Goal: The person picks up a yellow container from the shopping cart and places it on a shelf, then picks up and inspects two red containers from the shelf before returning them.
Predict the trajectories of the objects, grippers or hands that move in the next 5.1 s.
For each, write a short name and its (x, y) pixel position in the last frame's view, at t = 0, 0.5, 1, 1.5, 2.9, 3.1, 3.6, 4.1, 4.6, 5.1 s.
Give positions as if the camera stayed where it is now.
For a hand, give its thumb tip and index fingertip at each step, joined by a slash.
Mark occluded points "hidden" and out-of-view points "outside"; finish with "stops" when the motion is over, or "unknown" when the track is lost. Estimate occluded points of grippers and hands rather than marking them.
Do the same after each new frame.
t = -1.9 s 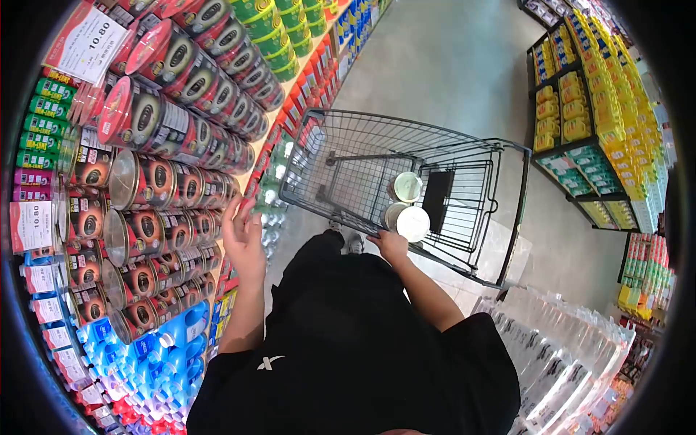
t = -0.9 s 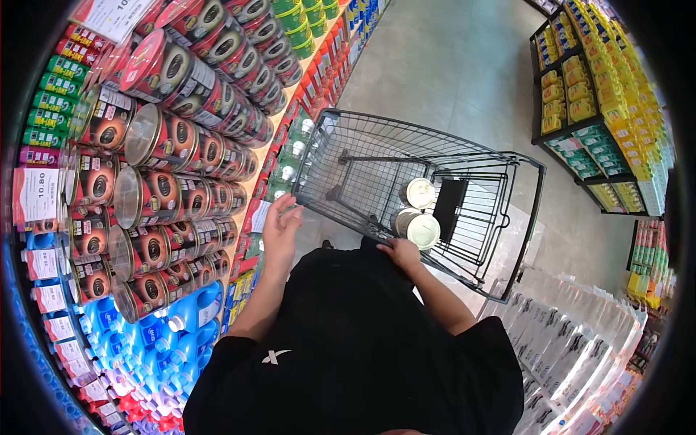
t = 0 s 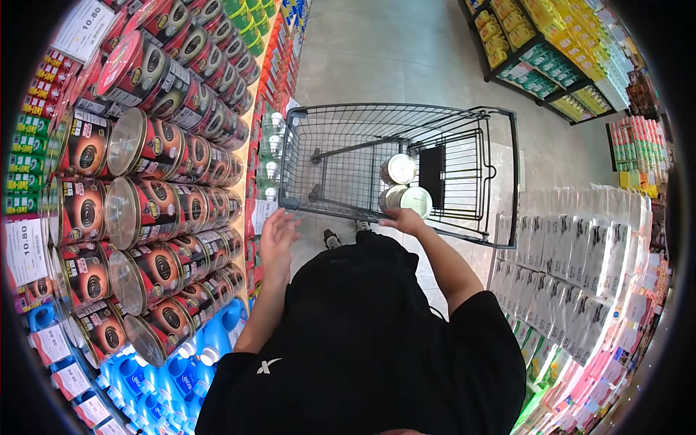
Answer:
red and black can with gold lid: (414, 202) (410, 212) (413, 205) (341, 179) (307, 178) (300, 180) (102, 135) (98, 136) (103, 133) (105, 137)
left hand: (291, 224)/(283, 210) (291, 224)/(286, 215) (301, 224)/(292, 213) (299, 172)/(325, 162) (292, 192)/(254, 167) (289, 194)/(246, 166) (90, 150)/(59, 162) (92, 140)/(64, 157) (96, 137)/(71, 148) (161, 176)/(109, 184)
right hand: (382, 222)/(389, 213) (402, 193)/(430, 204) (406, 189)/(437, 193) (377, 212)/(360, 119) (311, 184)/(305, 146) (312, 203)/(297, 145) (345, 166)/(361, 111) (359, 186)/(366, 145) (358, 191)/(363, 156) (372, 221)/(377, 212)

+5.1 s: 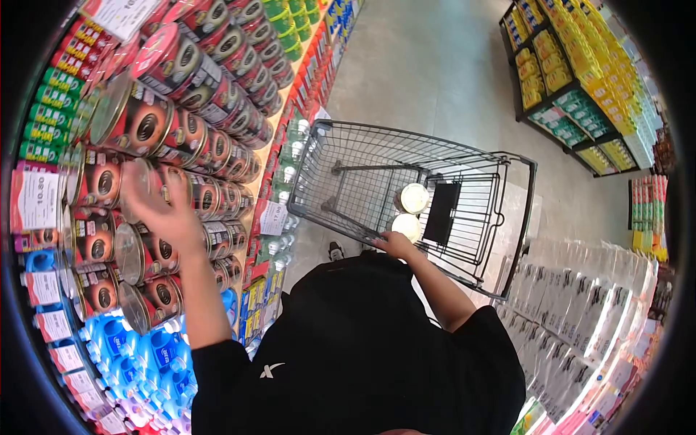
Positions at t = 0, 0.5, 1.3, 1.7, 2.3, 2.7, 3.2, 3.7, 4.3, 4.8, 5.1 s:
red and black can with gold lid: (405, 227) (404, 225) (401, 222) (388, 210) (315, 204) (317, 202) (230, 221) (103, 199) (108, 188) stops
left hand: (176, 173)/(128, 170) (324, 255)/(311, 233) (325, 259)/(311, 245) (328, 242)/(314, 225) (266, 205)/(293, 187) (304, 234)/(267, 196) (228, 252)/(172, 204) (98, 208)/(75, 228) (114, 189)/(78, 214) (125, 217)/(84, 252) (319, 263)/(314, 231)
right hand: (373, 244)/(381, 236) (393, 233)/(417, 225) (391, 222)/(423, 220) (390, 215)/(412, 196) (358, 215)/(374, 149) (344, 205)/(327, 178) (275, 251)/(263, 177) (310, 208)/(300, 180) (329, 210)/(321, 188) (347, 224)/(354, 205) (368, 260)/(377, 241)

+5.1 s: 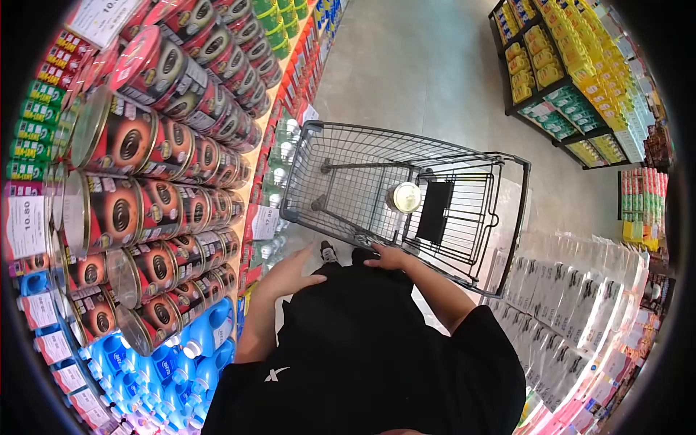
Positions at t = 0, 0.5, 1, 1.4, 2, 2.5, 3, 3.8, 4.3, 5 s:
red and black can with gold lid: (405, 197) (404, 195) (402, 195) (397, 198) (331, 212) (302, 236) (145, 305) (98, 284) stops
left hand: (319, 274)/(311, 241) (334, 250)/(320, 232) (324, 259)/(310, 248) (325, 247)/(306, 235) (335, 230)/(297, 179) (300, 247)/(244, 202) (144, 355)/(109, 329) (96, 289)/(82, 318) (95, 283)/(80, 312) (93, 293)/(78, 320)
right hand: (365, 265)/(372, 243) (397, 200)/(423, 197) (397, 184)/(426, 202) (395, 190)/(420, 201) (357, 203)/(366, 172) (322, 242)/(315, 200) (300, 259)/(284, 211) (325, 228)/(317, 208) unknown

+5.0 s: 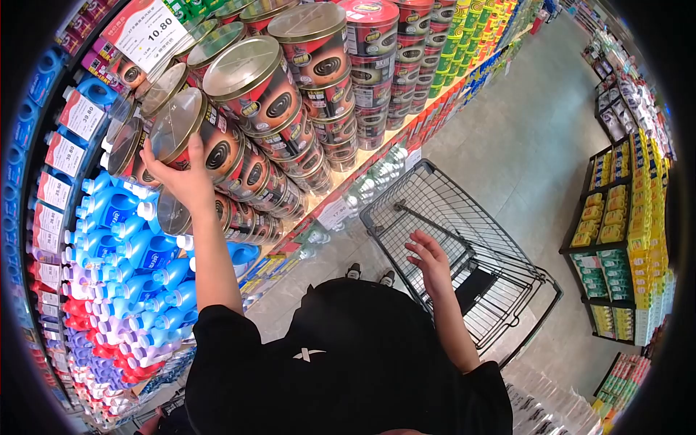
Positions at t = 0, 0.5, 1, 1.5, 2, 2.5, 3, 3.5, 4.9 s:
black wire shopping cart: (457, 263) (457, 263) (457, 263) (457, 263) (459, 275) (486, 252) (494, 220) (479, 217) (435, 235)
left hand: (196, 134)/(147, 142) (193, 190)/(151, 189) (326, 224)/(314, 204) (382, 250)/(372, 241) (408, 216)/(407, 223) (459, 273)/(462, 258) (432, 267)/(429, 254) (400, 251)/(409, 238) (340, 273)/(342, 266)
right hand: (419, 246)/(416, 233) (410, 255)/(414, 245) (427, 319)/(435, 321) (441, 330)/(458, 324) (489, 369)/(491, 375) (484, 336)/(480, 341) (456, 278)/(454, 282) (459, 298)/(469, 294) (410, 334)/(417, 336)

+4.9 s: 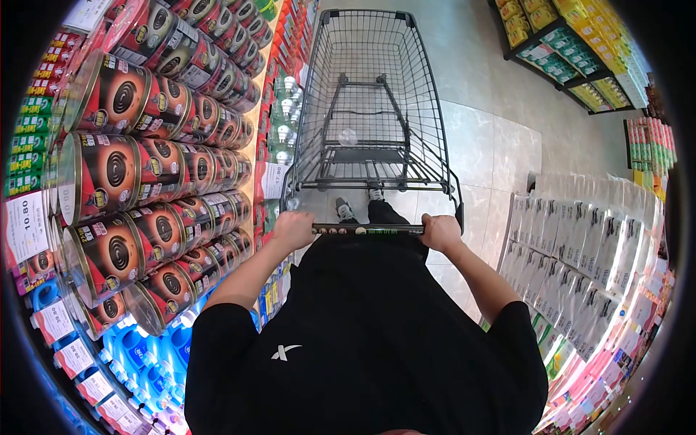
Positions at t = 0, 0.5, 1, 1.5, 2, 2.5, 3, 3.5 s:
black wire shopping cart: (368, 125) (373, 138) (374, 149) (363, 138) (362, 134) (355, 153) stops
red and black can with gold lid: (104, 254) (104, 254) (104, 254) (104, 254) (98, 250) (129, 317) (342, 253) (356, 253)
left hand: (311, 231)/(308, 224) (312, 242)/(310, 235) (314, 247)/(310, 240) (308, 273)/(282, 241) (99, 271)/(72, 287) (162, 385)/(111, 377) (330, 329)/(302, 292) (319, 278)/(309, 225)
right hand: (421, 232)/(429, 227) (419, 241)/(428, 239) (420, 245)/(429, 241) (417, 250)/(426, 242) (413, 259)/(415, 232) (371, 263)/(377, 219) (356, 271)/(345, 244) (366, 274)/(364, 242)

